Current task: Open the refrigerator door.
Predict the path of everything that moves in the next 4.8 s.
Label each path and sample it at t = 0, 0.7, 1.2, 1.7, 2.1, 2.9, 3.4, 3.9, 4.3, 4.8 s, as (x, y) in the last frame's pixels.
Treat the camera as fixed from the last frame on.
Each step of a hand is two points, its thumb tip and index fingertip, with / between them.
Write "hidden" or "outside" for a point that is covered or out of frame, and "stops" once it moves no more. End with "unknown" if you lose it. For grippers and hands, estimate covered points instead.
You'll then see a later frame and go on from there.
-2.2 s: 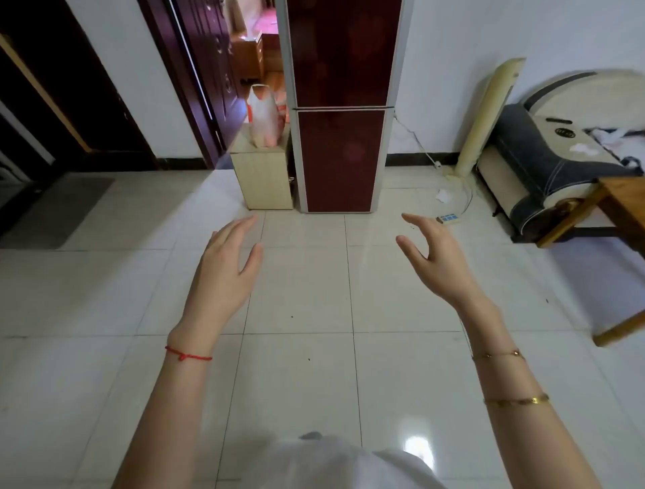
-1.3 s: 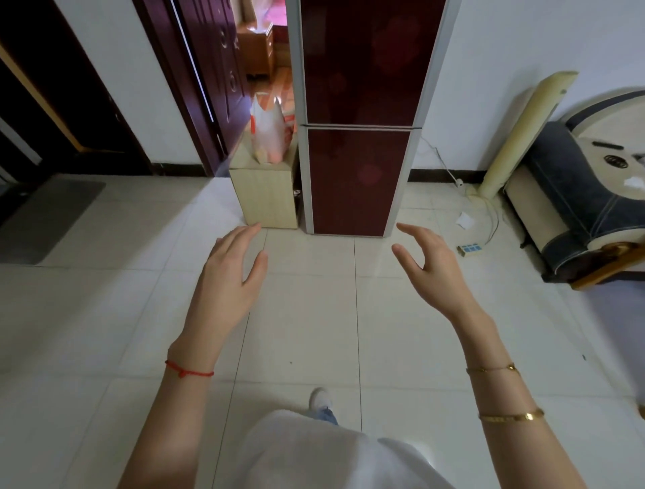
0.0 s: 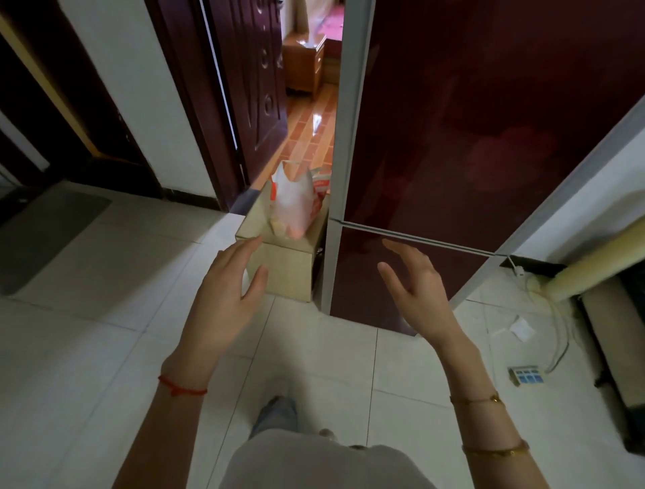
maroon upper refrigerator door: (469, 111) (469, 111) (469, 111) (507, 78) (514, 58) (502, 95) (547, 142) outside outside outside
left hand: (265, 266)/(262, 235) (244, 162)/(251, 144) (282, 139)/(288, 119) (341, 120)/(342, 100) (338, 125)/(341, 107) (342, 122)/(352, 100) (395, 180)/(416, 138) (499, 280)/(553, 231) outside outside
right hand: (380, 265)/(383, 244) (318, 183)/(329, 172) (335, 143)/(351, 120) (342, 67)/(364, 29) (339, 65)/(356, 22) (348, 121)/(383, 76) (425, 209)/(479, 160) outside outside outside

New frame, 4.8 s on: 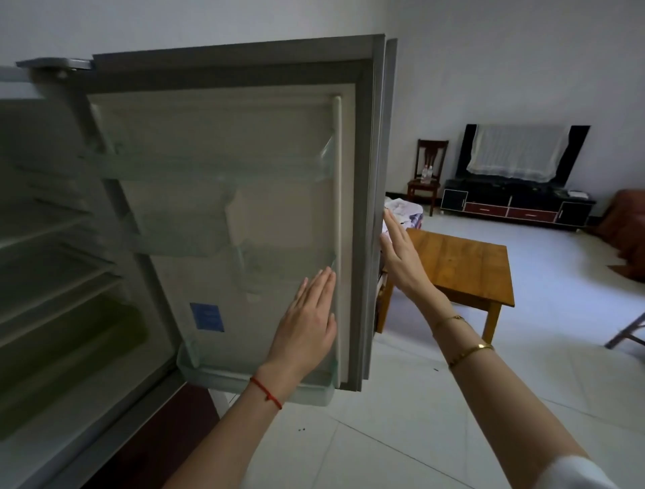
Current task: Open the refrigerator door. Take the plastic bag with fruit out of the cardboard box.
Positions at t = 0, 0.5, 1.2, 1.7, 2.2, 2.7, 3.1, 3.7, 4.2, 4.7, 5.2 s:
maroon upper refrigerator door: (252, 217) (261, 197) (297, 183) (321, 182) (351, 196) stops
left hand: (334, 308)/(332, 266) (351, 257)/(348, 227) (354, 232)/(346, 207) (345, 235)/(333, 210) (320, 273)/(300, 250) (289, 364)/(257, 343) (269, 456)/(226, 449) outside unknown
right hand: (381, 231)/(386, 210) (370, 200)/(370, 187) (355, 180)/(348, 181) (358, 187)/(358, 173) (356, 239)/(348, 218) (337, 297)/(322, 277) (301, 344)/(280, 324) outside outside outside outside

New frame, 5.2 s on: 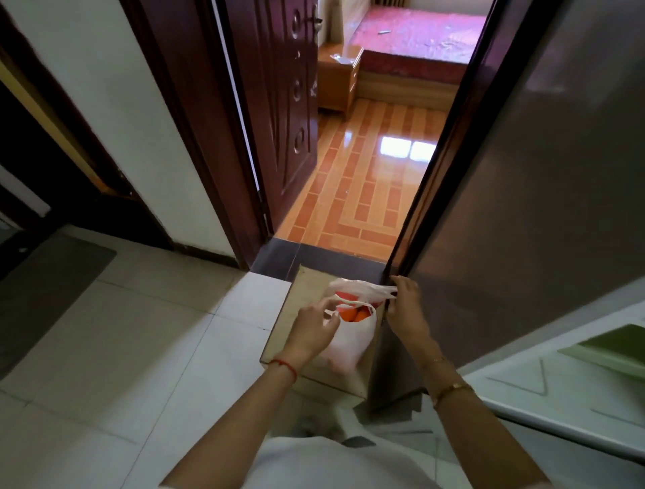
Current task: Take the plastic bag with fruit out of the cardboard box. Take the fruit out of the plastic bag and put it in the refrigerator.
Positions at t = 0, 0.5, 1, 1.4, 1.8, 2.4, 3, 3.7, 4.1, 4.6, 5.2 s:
white plastic bag with red print: (353, 328) (351, 326) (345, 320) (329, 348) (326, 380) (359, 464) outside (577, 407) (574, 429) (583, 441) (600, 451)
orange: hidden hidden (343, 296) (334, 344) (341, 405) outside outside outside outside outside (616, 480)
orange: hidden hidden (337, 315) (316, 354) (314, 417) outside outside outside outside outside outside
yellow-brown pear-like fruit: hidden hidden (353, 282) (350, 327) (360, 385) outside outside outside outside outside outside
left hand: (340, 311)/(342, 298) (350, 287)/(351, 294) (316, 291)/(320, 291) (295, 302)/(292, 300) (294, 358)/(289, 347) outside/(333, 465) outside outside outside outside outside
right hand: (383, 301)/(391, 281) (382, 297)/(383, 289) (374, 270)/(373, 272) (375, 301)/(369, 297) (390, 356)/(381, 346) outside outside outside outside outside outside/(614, 441)

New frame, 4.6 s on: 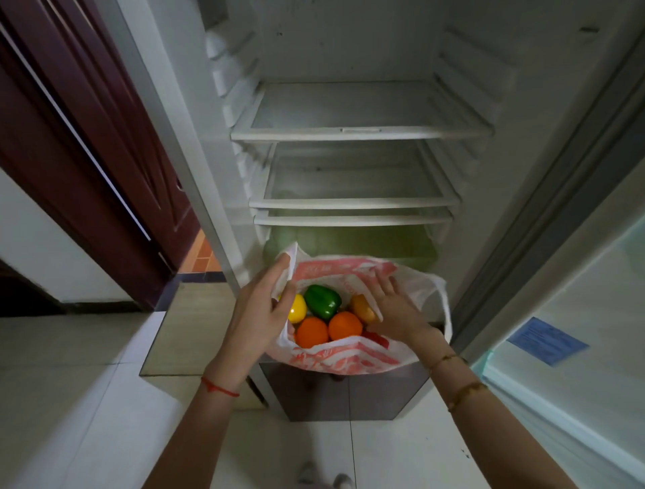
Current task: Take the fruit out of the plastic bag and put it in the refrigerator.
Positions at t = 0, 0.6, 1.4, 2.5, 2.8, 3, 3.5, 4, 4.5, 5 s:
white plastic bag with red print: (348, 321) (354, 320) (355, 320) (346, 310) (343, 306) (344, 307) (346, 311) (360, 314) (353, 312) (349, 319)
orange: (345, 326) (345, 330) (338, 265) (288, 79) (280, 92) (282, 92) (288, 97) stops
orange: (311, 332) (311, 330) (313, 322) hidden hidden hidden (307, 315) (305, 326) (309, 334) (328, 267)
small orange: hidden (330, 348) hidden hidden hidden hidden hidden (330, 340) (327, 336) (323, 331)
yellow-brown pear-like fruit: (363, 309) (359, 311) (353, 314) (346, 307) (343, 304) (343, 303) (348, 308) (358, 309) (349, 310) (349, 318)
left hand: (295, 282)/(289, 252) (306, 291)/(305, 267) (303, 263)/(298, 232) (296, 242)/(286, 215) (294, 239)/(285, 214) (295, 241)/(287, 216) (295, 256)/(287, 228) (294, 277)/(288, 247) (291, 280)/(286, 253) (297, 260)/(289, 232)
right hand: (363, 322)/(363, 271) (348, 339)/(351, 308) (332, 291)/(346, 244) (273, 100)/(301, 46) (267, 117)/(284, 67) (266, 114)/(297, 51) (330, 199)/(341, 200) (313, 320)/(322, 306) (301, 338)/(312, 312) (326, 295)/(344, 251)

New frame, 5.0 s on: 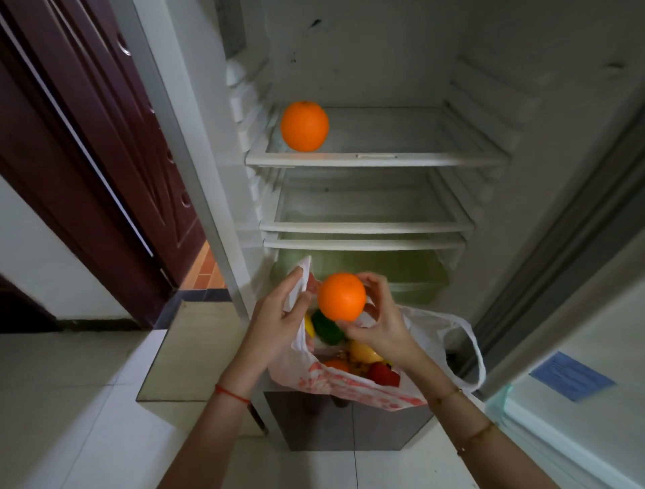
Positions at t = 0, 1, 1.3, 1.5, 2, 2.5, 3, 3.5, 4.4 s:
white plastic bag with red print: (365, 353) (356, 338) (359, 339) (360, 340) (376, 349) (372, 348) (371, 352) (365, 346) (372, 341)
orange: (342, 296) (355, 118) stops
small orange: (338, 366) (337, 359) (337, 357) (336, 356) (335, 370) (330, 371) (334, 328) (421, 163) (400, 129)
yellow-brown pear-like fruit: (365, 352) (360, 339) (361, 341) (363, 342) (367, 343) (370, 345) (361, 356) (368, 349) (368, 344)
left hand: (310, 290)/(302, 260) (310, 270)/(303, 243) (310, 273)/(302, 246) (307, 281)/(299, 253) (307, 309)/(302, 278) (305, 311)/(301, 282) (310, 295)/(304, 265) (318, 278)/(311, 250) (312, 279)/(305, 251)
right hand: (338, 325)/(357, 279) (338, 129)/(365, 98) (347, 130)/(385, 96) (367, 151)/(385, 154) (333, 364)/(339, 354) (335, 372)/(327, 344) (331, 341)/(343, 312) (418, 162)/(429, 154) (396, 131)/(418, 126)

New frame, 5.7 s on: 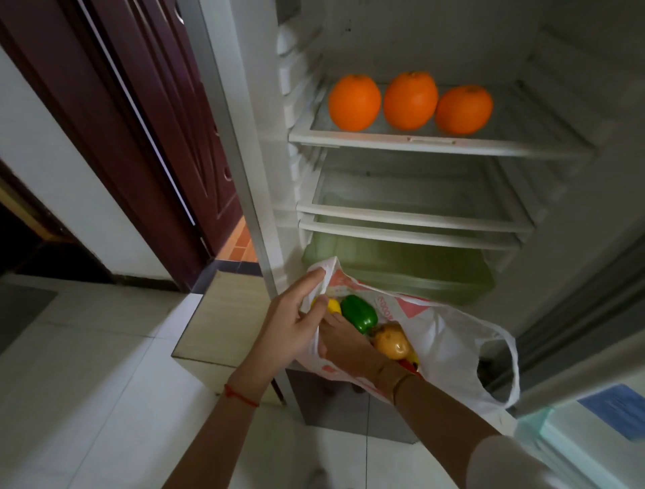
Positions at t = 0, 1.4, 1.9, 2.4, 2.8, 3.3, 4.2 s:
white plastic bag with red print: (403, 348) (407, 342) (407, 341) (408, 350) (417, 357) (410, 356) (371, 336)
orange: hidden (547, 98) (529, 104) (523, 102) stops
yellow-brown pear-like fruit: (391, 342) (404, 342) (403, 343) (404, 351) (386, 346) (373, 327) (343, 171)
left hand: (326, 294)/(323, 266) (375, 257)/(372, 226) (372, 258)/(366, 228) (361, 286)/(360, 253) (353, 304)/(352, 269) (347, 294)/(347, 258) (339, 269)/(335, 239)
right hand: (317, 351)/(311, 331) (515, 118)/(585, 76) (500, 121)/(572, 82) (413, 272)/(419, 284) (386, 345)/(386, 324) (371, 350)/(379, 307) (328, 176)/(358, 169)

